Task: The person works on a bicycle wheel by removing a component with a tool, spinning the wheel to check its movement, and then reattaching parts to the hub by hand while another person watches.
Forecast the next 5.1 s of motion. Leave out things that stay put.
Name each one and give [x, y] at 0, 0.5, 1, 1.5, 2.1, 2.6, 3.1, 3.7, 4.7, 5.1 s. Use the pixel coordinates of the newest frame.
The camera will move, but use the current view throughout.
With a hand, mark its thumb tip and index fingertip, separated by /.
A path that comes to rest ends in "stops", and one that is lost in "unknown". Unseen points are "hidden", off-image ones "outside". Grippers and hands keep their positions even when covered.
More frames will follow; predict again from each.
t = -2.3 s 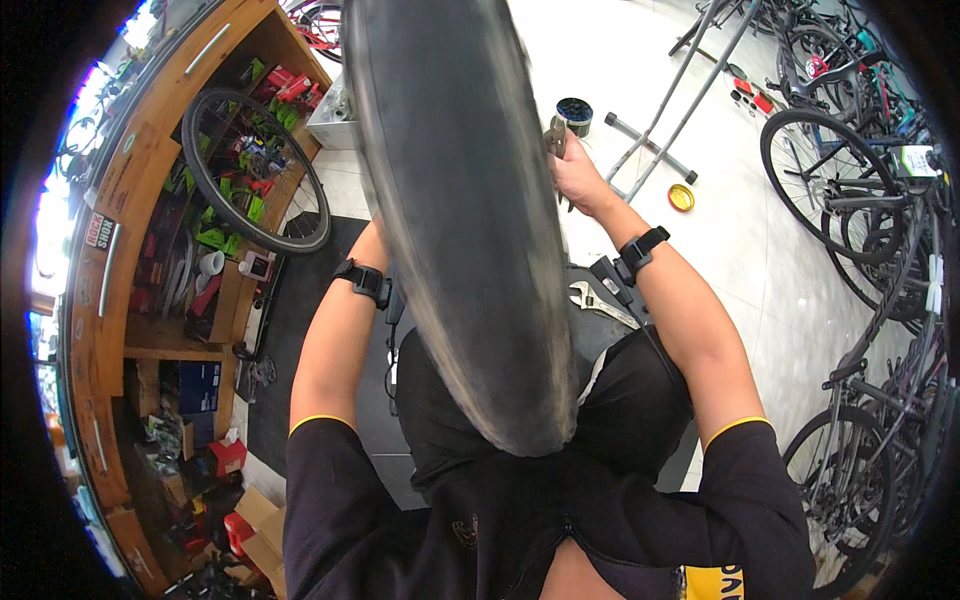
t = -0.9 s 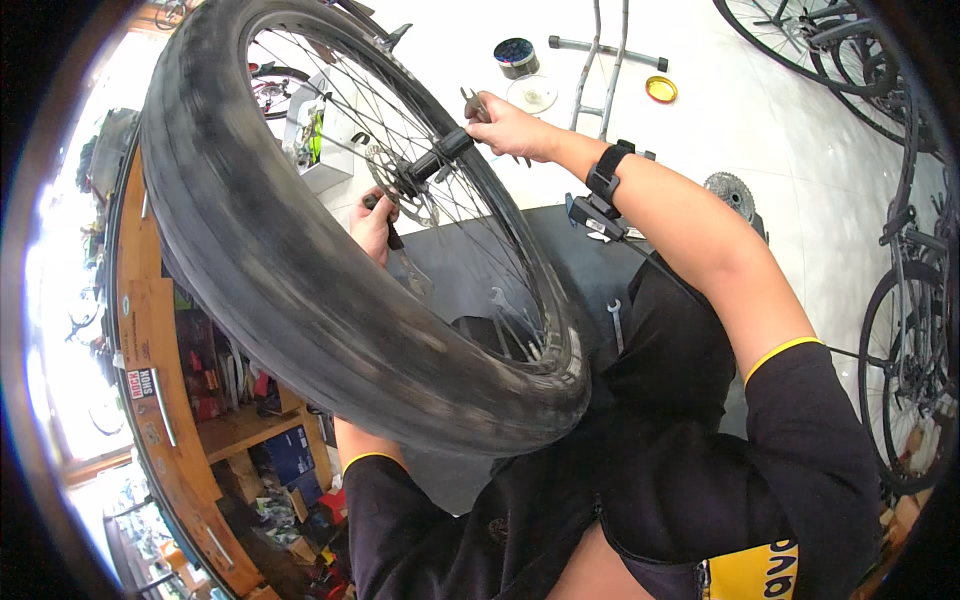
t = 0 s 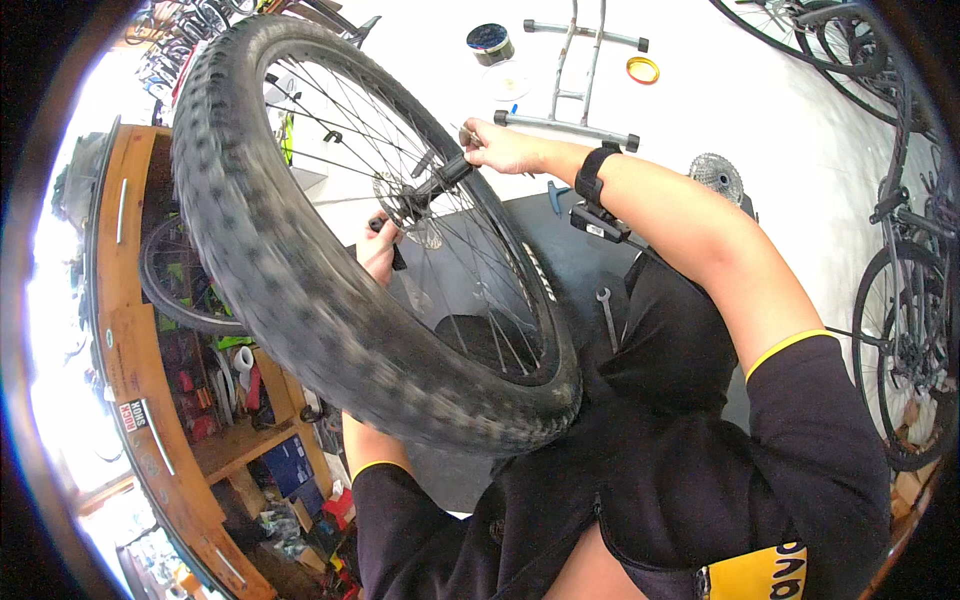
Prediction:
bicycle wheel with knobby tire: [387, 225] [382, 240] [376, 253] [398, 246] [528, 156] [424, 213] [389, 214] [394, 160] [449, 56] [416, 75]
metal pliers: [474, 139] [505, 106] hidden hidden hidden hidden hidden hidden hidden hidden
black-handled cone wrench: [390, 246] [388, 252] [395, 256] [413, 284] [429, 309] hidden hidden hidden hidden hidden
left hand: [389, 212]/[389, 214] [390, 224]/[387, 226] [393, 232]/[395, 228] [397, 228]/[399, 225] [422, 298]/[411, 288] [408, 214]/[408, 207] [395, 215]/[400, 210] [396, 167]/[400, 177] [374, 102]/[381, 112] [373, 95]/[388, 96]
right hand: [462, 153]/[460, 142] [489, 117]/[501, 112] [664, 263]/[669, 255] [483, 164]/[465, 134] [472, 162]/[469, 143] [467, 186]/[470, 158] [435, 178]/[462, 145] [434, 125]/[462, 113] [427, 57]/[441, 66] [437, 38]/[447, 54]

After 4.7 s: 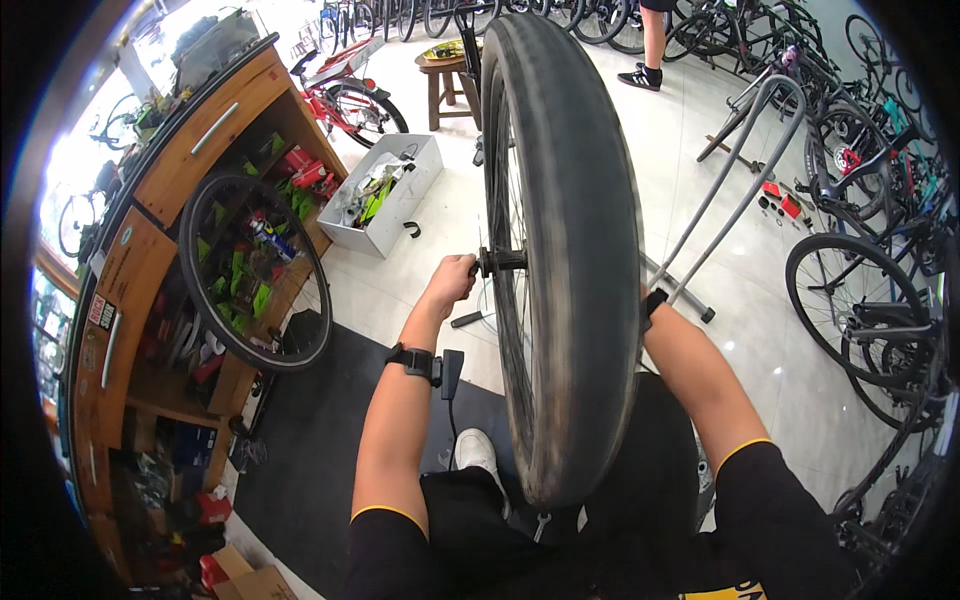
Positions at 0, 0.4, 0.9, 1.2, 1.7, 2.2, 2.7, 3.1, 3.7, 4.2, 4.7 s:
bicycle wheel with knobby tire: [558, 262] [522, 262] [462, 250] [444, 257] [446, 264] [443, 263] [444, 264] [445, 263] [440, 265] stops
left hand: [473, 257]/[473, 273] [477, 252]/[487, 259] [476, 239]/[485, 247] [472, 239]/[483, 245] [479, 244]/[489, 246] [482, 247]/[492, 246] [487, 244]/[499, 244] [485, 243]/[497, 245] stops
right hand: [541, 250]/[545, 262] [561, 244]/[558, 260] [567, 241]/[567, 251] [568, 239]/[568, 249] [570, 249]/[568, 251] stops

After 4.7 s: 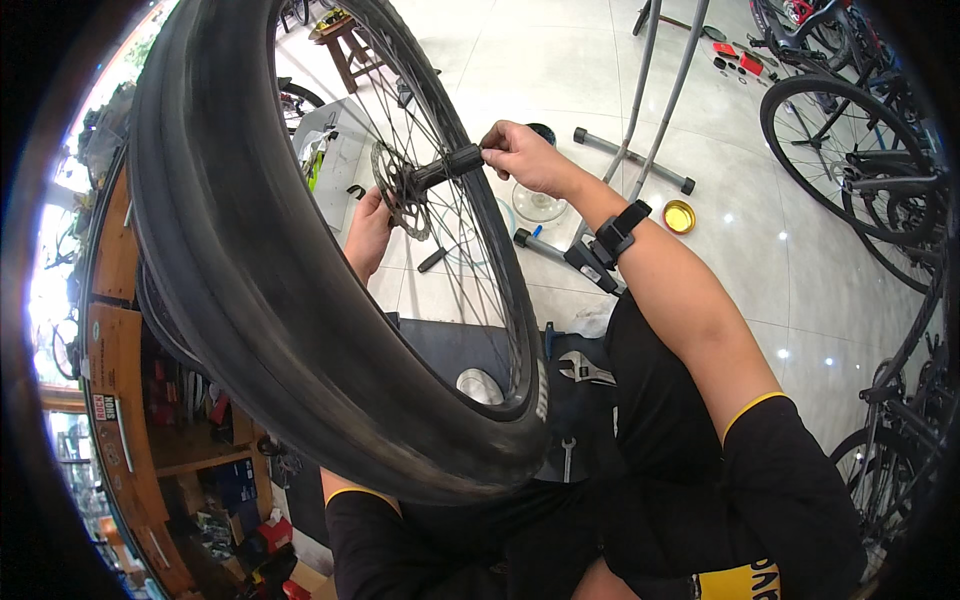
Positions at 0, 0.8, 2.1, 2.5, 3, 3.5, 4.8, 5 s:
bicycle wheel with knobby tire: [355, 225] [357, 228] [358, 221] [360, 221] [360, 221] [361, 220] [361, 230] [353, 247]
left hand: [396, 187]/[409, 184] [391, 191]/[403, 185] [396, 188]/[408, 183] [394, 187]/[407, 181] [395, 186]/[409, 185] [401, 183]/[415, 180] [398, 202]/[406, 196] [394, 219]/[402, 213]
right hand: [484, 153]/[485, 152] [482, 157]/[482, 153] [486, 153]/[486, 151] [487, 153]/[486, 149] [487, 152]/[488, 148] [490, 152]/[489, 147] [482, 156]/[483, 156] [476, 171]/[478, 169]

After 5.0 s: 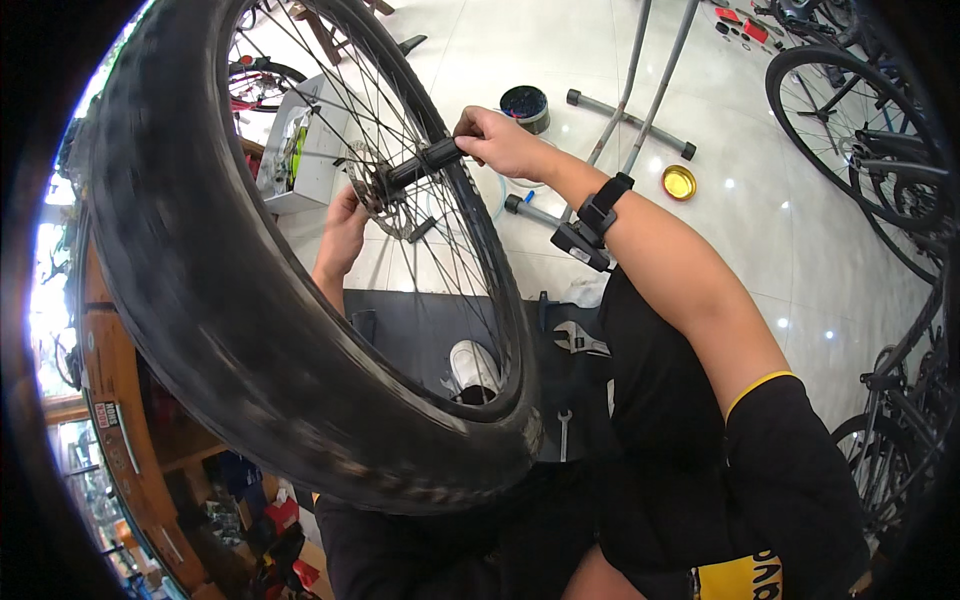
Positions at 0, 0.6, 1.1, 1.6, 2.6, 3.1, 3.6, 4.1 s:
bicycle wheel with knobby tire: [330, 228] [347, 269] [358, 274] [347, 285] [341, 287] [337, 291] [344, 283] [341, 283]
left hand: [372, 195]/[380, 188] [376, 248]/[378, 231] [384, 256]/[386, 240] [378, 250]/[381, 254] [371, 262]/[382, 243] [379, 254]/[382, 262] [388, 255]/[387, 244] [386, 252]/[388, 253]
right hand: [455, 140]/[458, 137] [449, 190]/[448, 179] [461, 187]/[472, 211] [454, 195]/[462, 201] [454, 196]/[465, 212] [452, 195]/[462, 210] [463, 191]/[473, 209] [458, 192]/[464, 210]

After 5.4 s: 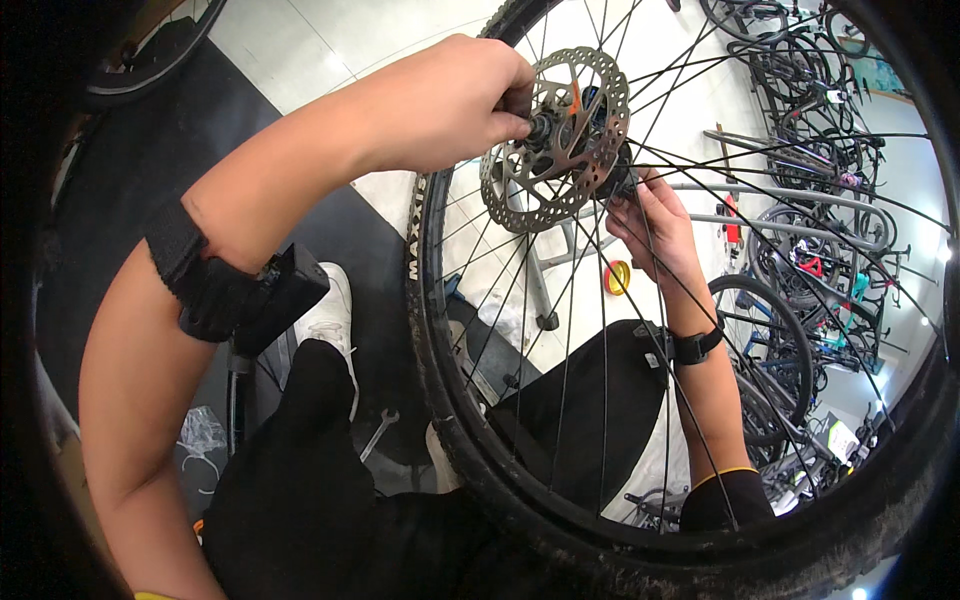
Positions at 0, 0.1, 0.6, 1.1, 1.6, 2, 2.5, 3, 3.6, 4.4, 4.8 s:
left hand: [517, 125]/[497, 117] [513, 124]/[498, 114] [509, 127]/[510, 109] [516, 127]/[498, 116] [535, 126]/[515, 124] [527, 121]/[507, 123] [523, 128]/[524, 109] [511, 128]/[508, 112] [519, 126]/[514, 109] [511, 111]/[480, 119] [511, 110]/[480, 116]

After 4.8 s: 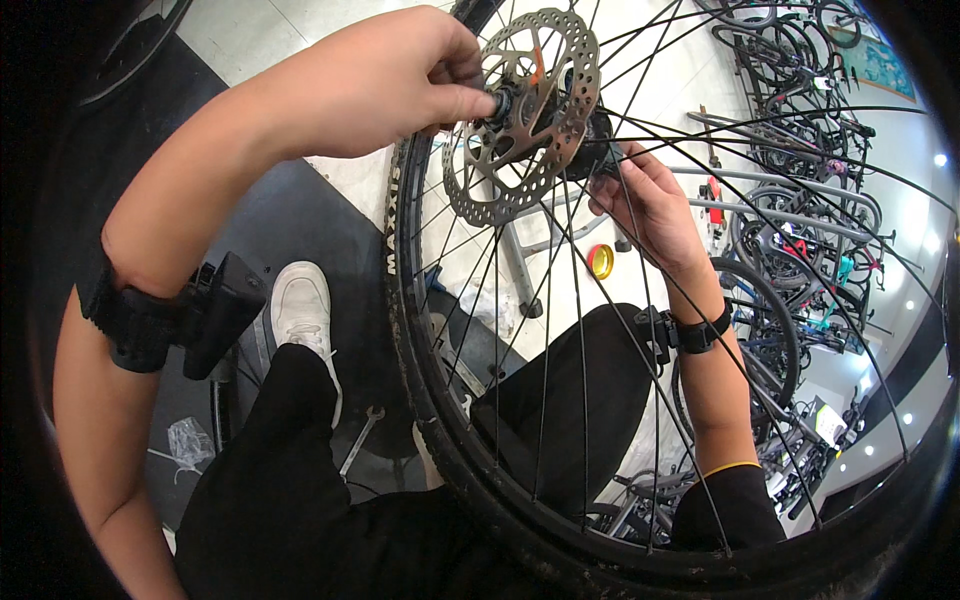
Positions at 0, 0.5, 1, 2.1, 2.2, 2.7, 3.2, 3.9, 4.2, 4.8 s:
left hand: [487, 98]/[453, 105] [491, 103]/[468, 102] [492, 108]/[473, 104] [494, 115]/[486, 102] [494, 116]/[483, 105] [493, 110]/[476, 102] [498, 101]/[474, 110] [492, 103]/[472, 111] [489, 105]/[475, 105] [495, 108]/[478, 105]
right hand: [624, 163]/[601, 149] [627, 162]/[605, 152] [629, 161]/[608, 159] [628, 159]/[603, 157] [633, 158]/[608, 156] [626, 166]/[608, 156] [628, 158]/[609, 168] stops

